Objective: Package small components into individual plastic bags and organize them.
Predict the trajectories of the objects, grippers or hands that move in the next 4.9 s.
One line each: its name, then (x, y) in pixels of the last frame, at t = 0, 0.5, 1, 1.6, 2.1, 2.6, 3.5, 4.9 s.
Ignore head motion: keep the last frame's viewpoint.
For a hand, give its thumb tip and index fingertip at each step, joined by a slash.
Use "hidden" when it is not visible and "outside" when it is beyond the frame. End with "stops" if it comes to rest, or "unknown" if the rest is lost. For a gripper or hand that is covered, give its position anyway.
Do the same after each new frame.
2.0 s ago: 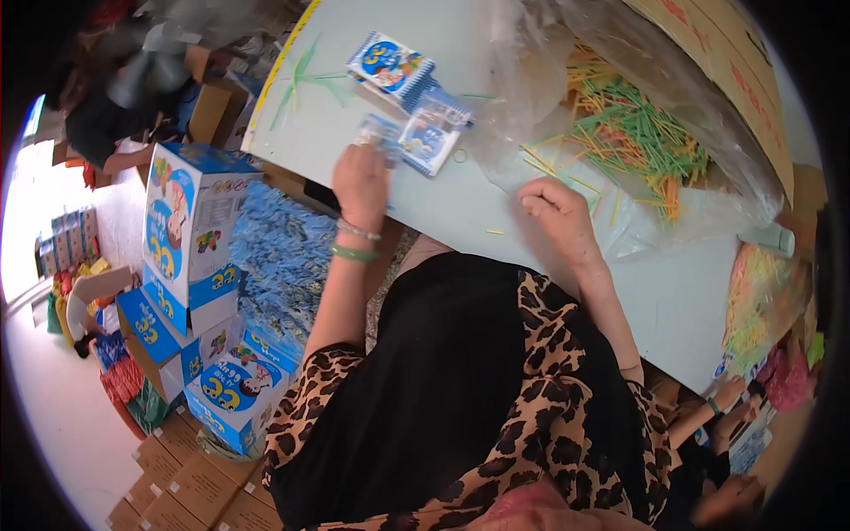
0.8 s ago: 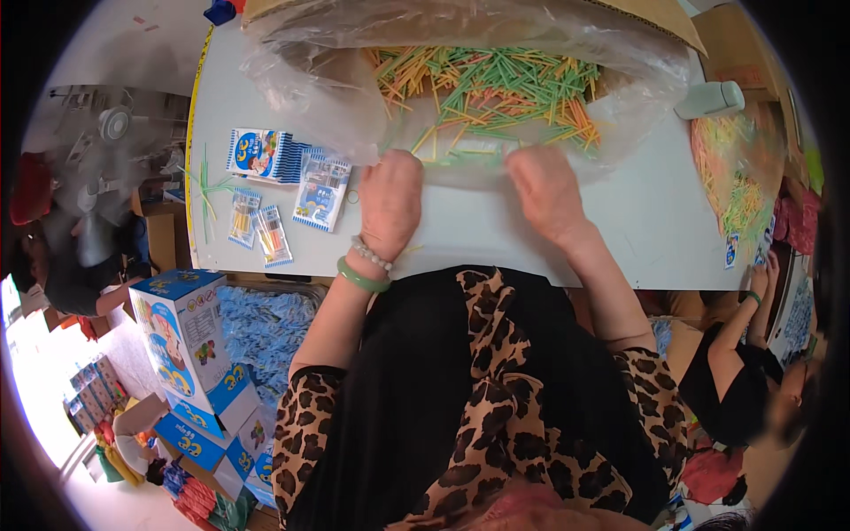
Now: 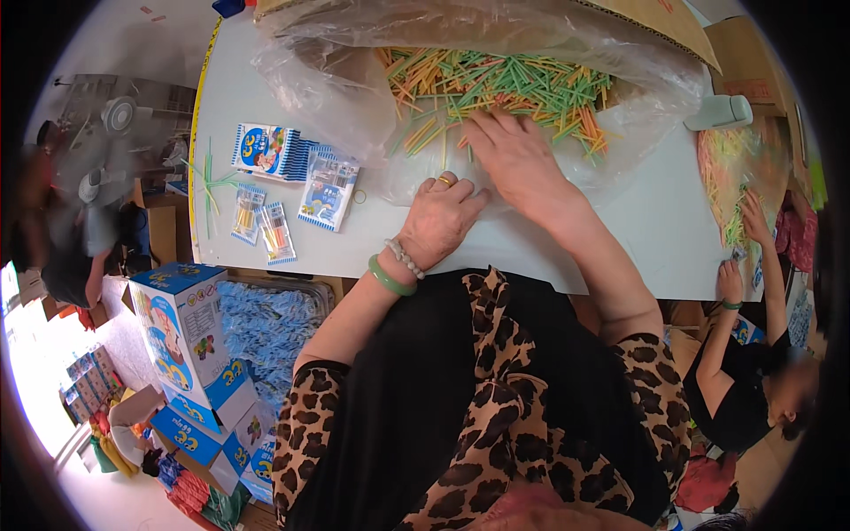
blue and clear small packet: hidden hidden hidden hidden hidden (336, 195) (333, 180) (433, 184)
bunch of colored sticks: hidden hidden hidden hidden (487, 110) (485, 127) (480, 158) (466, 174)
left hand: (468, 212)/(483, 196) (477, 214)/(487, 200) (480, 214)/(488, 203) (478, 214)/(490, 202) (471, 205)/(476, 187) (510, 169)/(503, 128) (342, 188)/(308, 185) (432, 184)/(423, 194)
right hand: (489, 157)/(477, 131) (471, 111)/(465, 101) (444, 143)/(428, 125) (453, 125)/(447, 118) (467, 136)/(473, 123) (492, 138)/(476, 129) (473, 154)/(474, 145) (447, 183)/(445, 179)

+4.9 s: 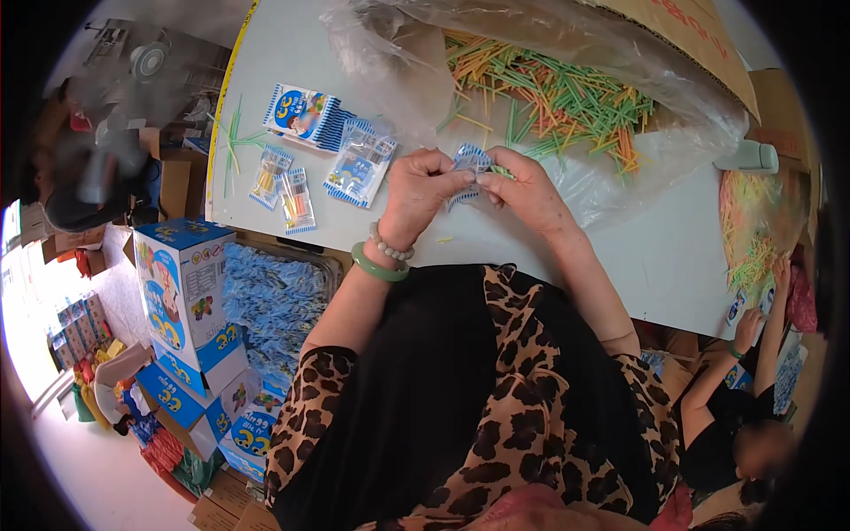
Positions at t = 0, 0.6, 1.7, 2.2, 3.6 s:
blue and clear small packet: (466, 177) (467, 174) (499, 190) (474, 189) (292, 186)
bunch of colored sticks: (501, 171) (526, 164) (521, 156) (478, 185) (288, 191)
left hand: (466, 176)/(454, 185) (460, 181)/(451, 183) (495, 196)/(487, 199) (483, 182)/(490, 175) (311, 188)/(303, 186)
right hand: (482, 177)/(479, 173) (525, 144)/(519, 147) (540, 130)/(531, 138) (500, 175)/(491, 160) (454, 221)/(453, 220)

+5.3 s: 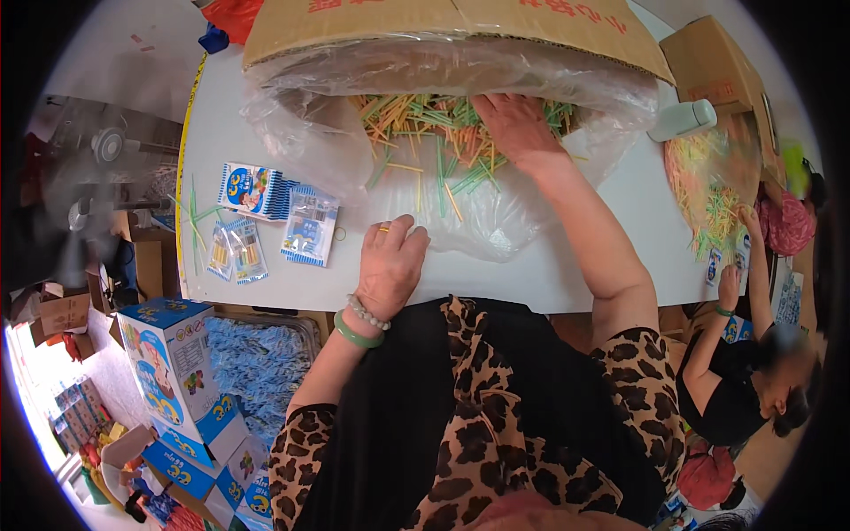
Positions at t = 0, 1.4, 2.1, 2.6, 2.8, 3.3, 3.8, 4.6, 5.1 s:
blue and clear small packet: hidden hidden (303, 237) (314, 229) (315, 227) (351, 224) (398, 225) (411, 228) (430, 220)
bunch of mostly green sticks: hidden (434, 168) (432, 197) (425, 201) (422, 202) (412, 207) (430, 210) (438, 205) (431, 193)
left hand: (418, 244)/(421, 237) (438, 179)/(429, 148) (414, 217)/(417, 201) (317, 229)/(288, 228) (310, 227)/(296, 235) (335, 229)/(330, 218) (408, 221)/(408, 220) (416, 227)/(400, 242) (430, 230)/(417, 238)
right hand: (492, 112)/(477, 91) (428, 175)/(428, 155) (425, 196)/(424, 187) (424, 202)/(423, 194) (423, 203)/(420, 195) (407, 209)/(392, 192) (420, 214)/(417, 208) (427, 211)/(426, 213) (451, 150)/(445, 157)

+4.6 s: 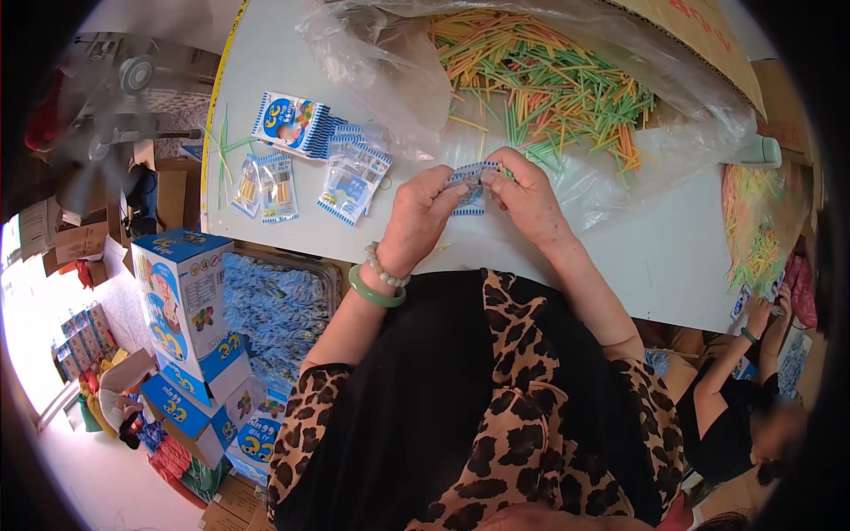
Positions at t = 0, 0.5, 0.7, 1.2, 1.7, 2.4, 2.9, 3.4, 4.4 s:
blue and clear small packet: (469, 190) (491, 185) (485, 201) (472, 199) (456, 193) (402, 225) (281, 176) (286, 193) (286, 193)
bunch of mostly green sticks: (503, 171) (522, 159) (517, 167) (477, 194) (454, 197) (396, 240) (333, 215) (285, 198) (285, 198)
left hand: (471, 189)/(450, 201) (486, 196)/(470, 201) (489, 199)/(477, 203) (477, 183)/(486, 177) (443, 185)/(465, 174) (403, 213)/(407, 211) (297, 165)/(285, 156) (269, 179)/(254, 183) (485, 226)/(489, 214)
right hand: (486, 175)/(484, 176) (538, 116)/(526, 121) (534, 133)/(525, 138) (495, 169)/(478, 170) (484, 199)/(479, 186) (435, 218)/(433, 218) (480, 200)/(478, 201) (486, 196)/(485, 197) (552, 129)/(529, 102)

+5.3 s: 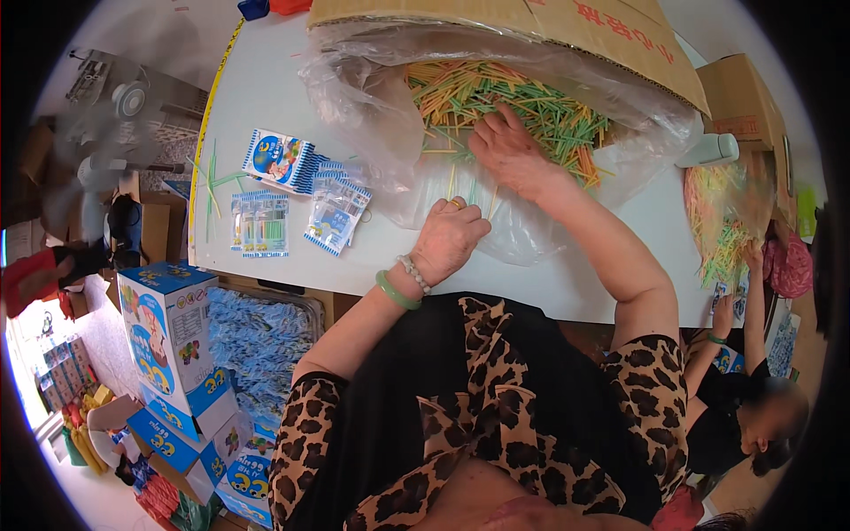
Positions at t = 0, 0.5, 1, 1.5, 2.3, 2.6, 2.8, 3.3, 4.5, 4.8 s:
blue and clear small packet: hidden hidden hidden hidden hidden (333, 220) (333, 220) (342, 204) (429, 224) (427, 222)
bunch of green and yellow sticks: hidden (453, 179) (473, 171) (496, 162) (515, 147) (462, 175) (457, 192) (449, 192) (466, 205) (469, 209)
left hand: (475, 235)/(476, 238) (445, 202)/(441, 181) (480, 194)/(483, 156) (463, 238)/(470, 226) (458, 228)/(458, 218) (450, 201)/(443, 173) (450, 204)/(450, 176) (346, 221)/(321, 208) (432, 215)/(427, 224) (427, 219)/(424, 223)
right hand: (493, 150)/(481, 141) (447, 188)/(450, 171) (454, 188)/(463, 165) (477, 164)/(479, 160) (506, 141)/(501, 138) (440, 182)/(454, 156) (433, 197)/(441, 174) (435, 196)/(441, 186) (444, 217)/(446, 221) (447, 216)/(444, 216)

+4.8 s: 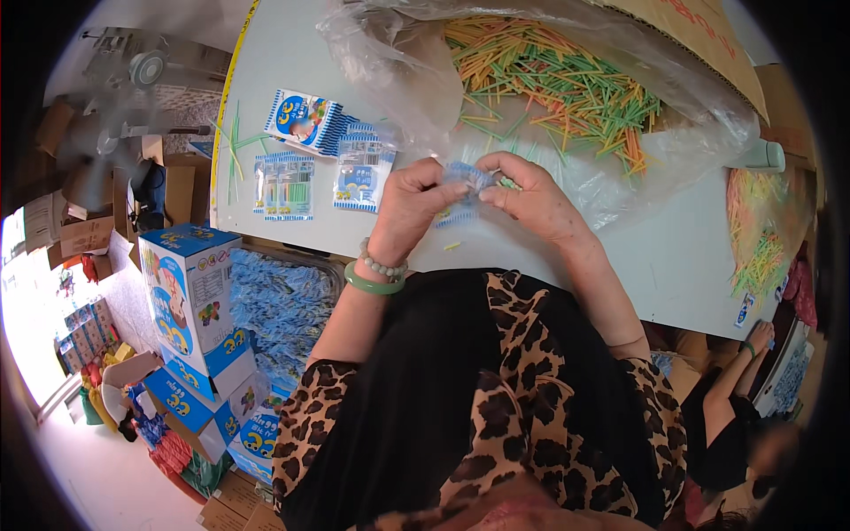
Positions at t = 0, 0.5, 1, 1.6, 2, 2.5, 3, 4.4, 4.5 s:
blue and clear small packet: (461, 192) (464, 197) (484, 195) (484, 205) (478, 185) (441, 211) (301, 183) hidden hidden
bunch of green and yellow sticks: (507, 182) (518, 168) (522, 155) (490, 195) (486, 176) (446, 212) hidden hidden hidden
large cardboard box with red lettering: (684, 29) (684, 29) (684, 29) (684, 29) (684, 29) (684, 29) (684, 29) outside outside
left hand: (461, 188)/(457, 192) (461, 193)/(453, 194) (477, 194)/(469, 197) (488, 193)/(494, 186) (460, 186)/(474, 173) (438, 208)/(442, 200) (301, 172)/(291, 163) (349, 16)/outside (348, 11)/outside
right hand: (483, 187)/(479, 187) (493, 173)/(489, 170) (551, 123)/(535, 128) (501, 172)/(486, 172) (505, 189)/(498, 176) (469, 213)/(463, 205) (502, 181)/(501, 174) (677, 91)/(705, 73) (680, 91)/(707, 72)

